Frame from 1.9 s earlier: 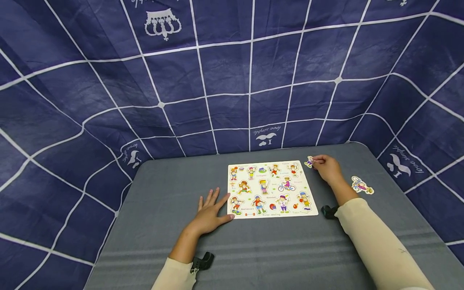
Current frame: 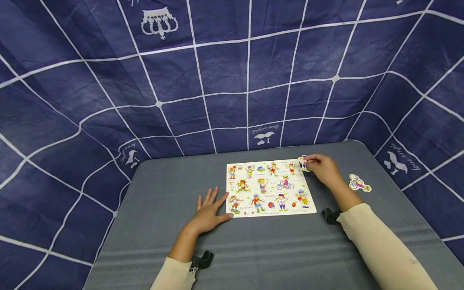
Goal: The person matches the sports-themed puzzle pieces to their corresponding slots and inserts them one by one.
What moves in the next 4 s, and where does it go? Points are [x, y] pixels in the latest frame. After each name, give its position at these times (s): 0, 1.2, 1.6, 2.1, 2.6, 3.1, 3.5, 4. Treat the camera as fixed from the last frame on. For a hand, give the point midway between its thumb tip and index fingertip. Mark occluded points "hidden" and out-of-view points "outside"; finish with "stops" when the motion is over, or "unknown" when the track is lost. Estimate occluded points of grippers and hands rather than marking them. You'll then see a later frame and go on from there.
child athlete puzzle piece with purple shorts: [304, 164] [291, 183] [286, 191] [283, 199] [282, 201] stops
right hand: [305, 162] [291, 183] [287, 192] [282, 198] [282, 202] [280, 203] [279, 203] [281, 198]

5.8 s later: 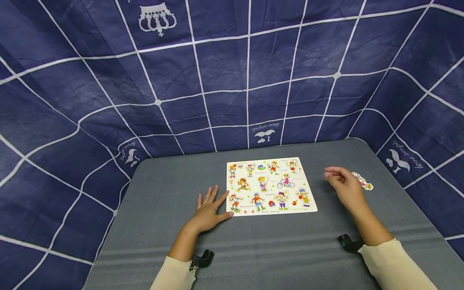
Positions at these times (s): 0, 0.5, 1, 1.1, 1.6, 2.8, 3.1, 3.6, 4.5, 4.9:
girl on bicycle puzzle piece: [362, 181] [362, 181] [362, 181] [362, 181] [358, 181] [354, 178] [349, 177] [336, 173] [312, 175] [302, 175]
right hand: [327, 173] [344, 173] [355, 175] [358, 178] [362, 182] [356, 179] [350, 177] [338, 174] [314, 176] [304, 176]

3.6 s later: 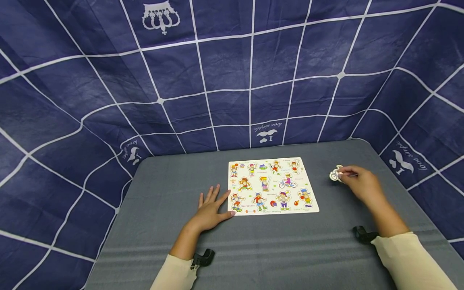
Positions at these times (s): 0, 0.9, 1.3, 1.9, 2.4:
girl on bicycle puzzle piece: [339, 174] [315, 175] [305, 176] [292, 180] hidden
right hand: [341, 175] [316, 176] [306, 177] [292, 181] unknown

